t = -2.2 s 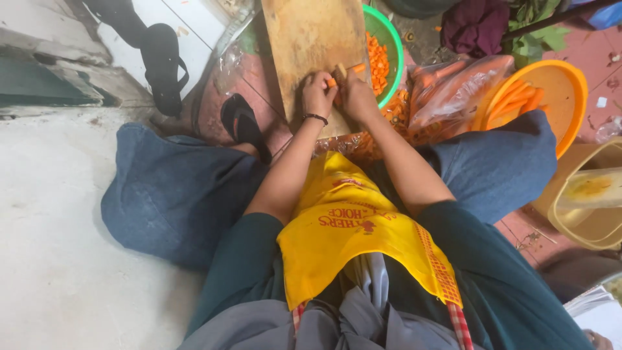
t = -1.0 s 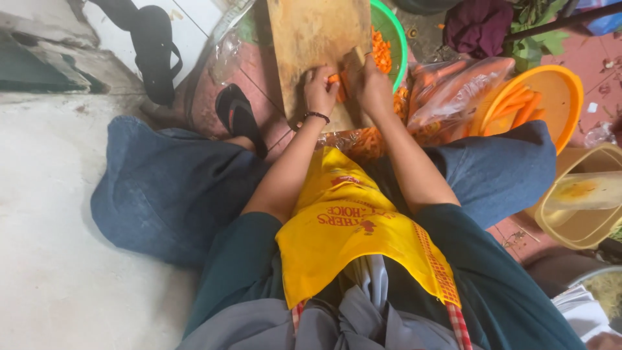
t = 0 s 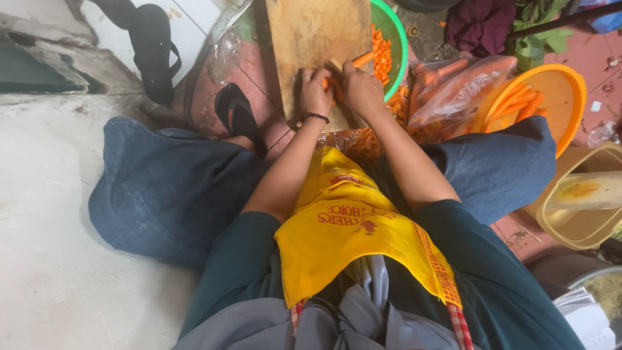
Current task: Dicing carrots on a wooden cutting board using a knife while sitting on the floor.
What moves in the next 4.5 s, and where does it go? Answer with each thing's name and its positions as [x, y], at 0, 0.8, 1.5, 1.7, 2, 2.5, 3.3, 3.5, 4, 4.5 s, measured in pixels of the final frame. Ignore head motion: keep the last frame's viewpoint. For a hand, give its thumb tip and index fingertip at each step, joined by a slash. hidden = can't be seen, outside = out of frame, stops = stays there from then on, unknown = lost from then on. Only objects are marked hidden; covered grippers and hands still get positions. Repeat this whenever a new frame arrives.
wooden-handled crinkle knife: [336, 69] [331, 73] [359, 76] [355, 74] [349, 65] [346, 68] [340, 62] [338, 61] [333, 67] [340, 64]
left hand: [329, 87]/[329, 75] [324, 85]/[324, 74] [324, 86]/[339, 78] [332, 99]/[336, 73] [336, 96]/[337, 72] [335, 96]/[339, 75] [329, 90]/[332, 73] stops
right hand: [341, 80]/[350, 73] [338, 91]/[343, 81] [363, 85]/[372, 83] [359, 83]/[366, 78] [358, 79]/[360, 69] [354, 78]/[358, 69] [346, 76]/[351, 60] [343, 80]/[349, 69] [339, 81]/[344, 64] [342, 78]/[350, 68]

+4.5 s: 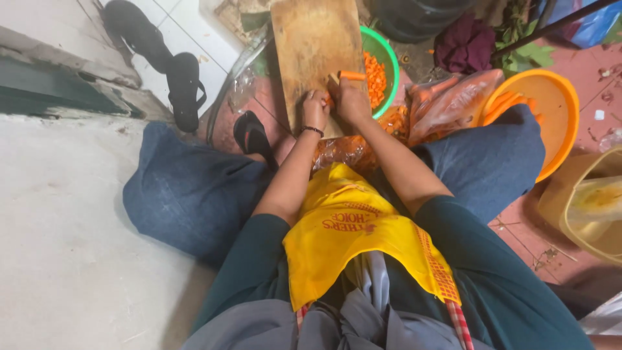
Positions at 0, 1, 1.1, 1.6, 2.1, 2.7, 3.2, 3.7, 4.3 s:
wooden-handled crinkle knife: [334, 83] [336, 117] [343, 110] [383, 74] [358, 77] [335, 82] [340, 83] [334, 85] [352, 86]
thick carrot piece: [328, 98] [353, 95] [356, 98] [375, 61] hidden hidden hidden hidden hidden
slim carrot piece: [352, 76] [364, 77] [369, 78] [330, 87] [335, 104] [330, 102] [330, 95] [332, 98] [335, 101]
left hand: [325, 106]/[327, 98] [355, 70]/[361, 60] [362, 74]/[368, 68] [330, 87]/[330, 73] [336, 101]/[334, 92] [329, 97]/[329, 92] [332, 97]/[329, 89] [327, 93]/[327, 89] [330, 103]/[328, 91]
right hand: [337, 94]/[344, 85] [338, 114]/[341, 107] [336, 117]/[338, 111] [386, 88]/[389, 80] [363, 82]/[369, 74] [338, 94]/[345, 86] [342, 96]/[350, 89] [336, 96]/[342, 87] [355, 95]/[362, 91]

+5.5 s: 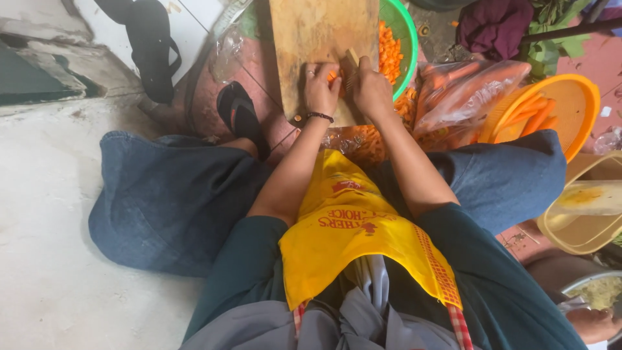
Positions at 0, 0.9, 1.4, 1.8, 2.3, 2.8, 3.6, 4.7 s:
wooden-handled crinkle knife: [351, 63] [346, 60] [375, 62] [368, 67] [361, 65] [357, 62] [347, 63] [344, 66]
slim carrot piece: [333, 78] [339, 76] [343, 90] [351, 81] [354, 85] [350, 84] hidden [370, 69]
left hand: [339, 81]/[337, 68] [335, 82]/[337, 69] [326, 83]/[352, 67] [344, 91]/[348, 70] [344, 89]/[354, 73] [338, 89]/[347, 72] [334, 83]/[340, 70] [336, 76]/[339, 69]
right hand: [357, 76]/[364, 67] [347, 82]/[355, 73] [379, 76]/[387, 64] [372, 76]/[380, 72] [368, 79]/[374, 66] [360, 77]/[368, 66] [354, 80]/[360, 69] [354, 81]/[361, 70]

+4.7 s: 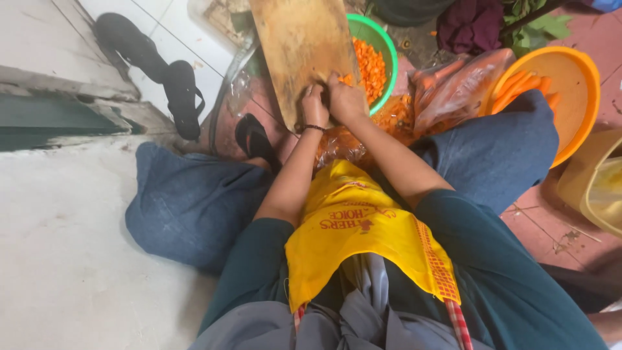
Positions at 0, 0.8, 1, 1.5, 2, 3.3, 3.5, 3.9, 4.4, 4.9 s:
wooden-handled crinkle knife: [322, 81] [404, 42] [386, 55] [440, 22] [567, 100] [521, 69] [412, 109] [377, 93] [357, 93] [407, 84]
wooden cutting board: [306, 55] [292, 62] [295, 64] [318, 64] [340, 68] [335, 88] stops
peeled carrot: hidden hidden hidden hidden hidden [525, 107] [389, 97] [340, 113] [335, 116] [344, 92]
left hand: [321, 92]/[323, 86] [268, 99]/[256, 87] [270, 98]/[258, 85] [292, 105]/[282, 91] [317, 99]/[310, 86] [358, 92]/[358, 75] [387, 111]/[387, 82] [348, 119]/[352, 100] [350, 115]/[354, 106] [349, 105]/[345, 81]
right hand: [332, 92]/[337, 82] [398, 59]/[404, 56] [392, 64]/[394, 61] [451, 25]/[458, 26] [598, 81]/[595, 88] [520, 64]/[533, 48] [412, 109]/[415, 83] [380, 104]/[391, 95] [366, 107]/[369, 98] [406, 89]/[418, 84]

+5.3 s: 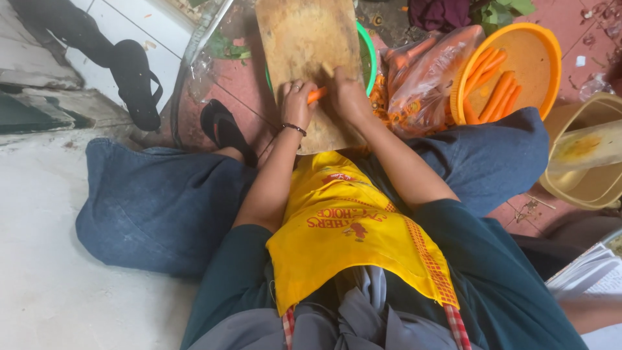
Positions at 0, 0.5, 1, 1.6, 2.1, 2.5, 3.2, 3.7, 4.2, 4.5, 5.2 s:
wooden-handled crinkle knife: [328, 74] [328, 74] [321, 73] [326, 74] [316, 75] [316, 77] [321, 73] [323, 76] [314, 67] [311, 70] [310, 70]
left hand: [313, 103]/[314, 89] [314, 108]/[321, 89] [317, 89]/[314, 78] [321, 88]/[314, 76] [311, 91]/[309, 81] [309, 86]/[308, 81] [309, 86]/[306, 78] [307, 91]/[301, 79] [309, 93]/[308, 76] [312, 93]/[310, 82] [306, 86]/[306, 77]
right hand: [335, 86]/[341, 76] [336, 85]/[338, 76] [327, 85]/[333, 77] [326, 86]/[334, 77] [323, 85]/[327, 79] [316, 85]/[323, 78] [325, 84]/[332, 74] [327, 88]/[333, 81] [321, 78]/[327, 72] [318, 85]/[324, 75] [317, 80]/[322, 72]

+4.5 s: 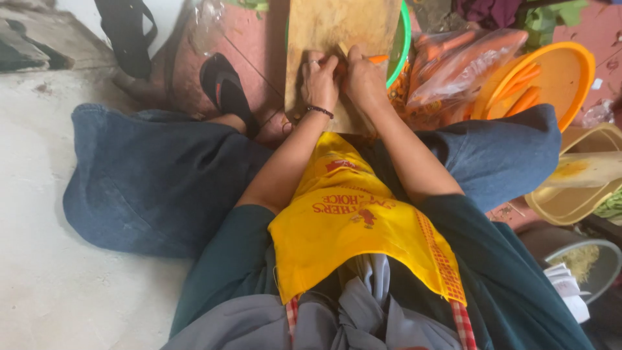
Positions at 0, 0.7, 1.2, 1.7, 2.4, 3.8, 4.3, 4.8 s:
wooden-handled crinkle knife: [343, 52] [341, 51] [367, 54] [373, 60] [370, 56] [361, 47] [353, 54] [351, 61]
peeled carrot: [339, 70] [338, 67] [342, 72] [343, 74] [354, 71] [351, 72] [348, 79] [345, 78]
left hand: [335, 77]/[336, 64] [330, 68]/[333, 57] [328, 70]/[339, 52] [339, 76]/[341, 55] [344, 78]/[347, 70] stops
right hand: [347, 71]/[355, 61] [347, 65]/[355, 57] [366, 69]/[375, 59] [376, 72]/[384, 63] [373, 69]/[381, 61] [365, 63]/[372, 51] [358, 71]/[366, 56] [353, 74]/[362, 60]

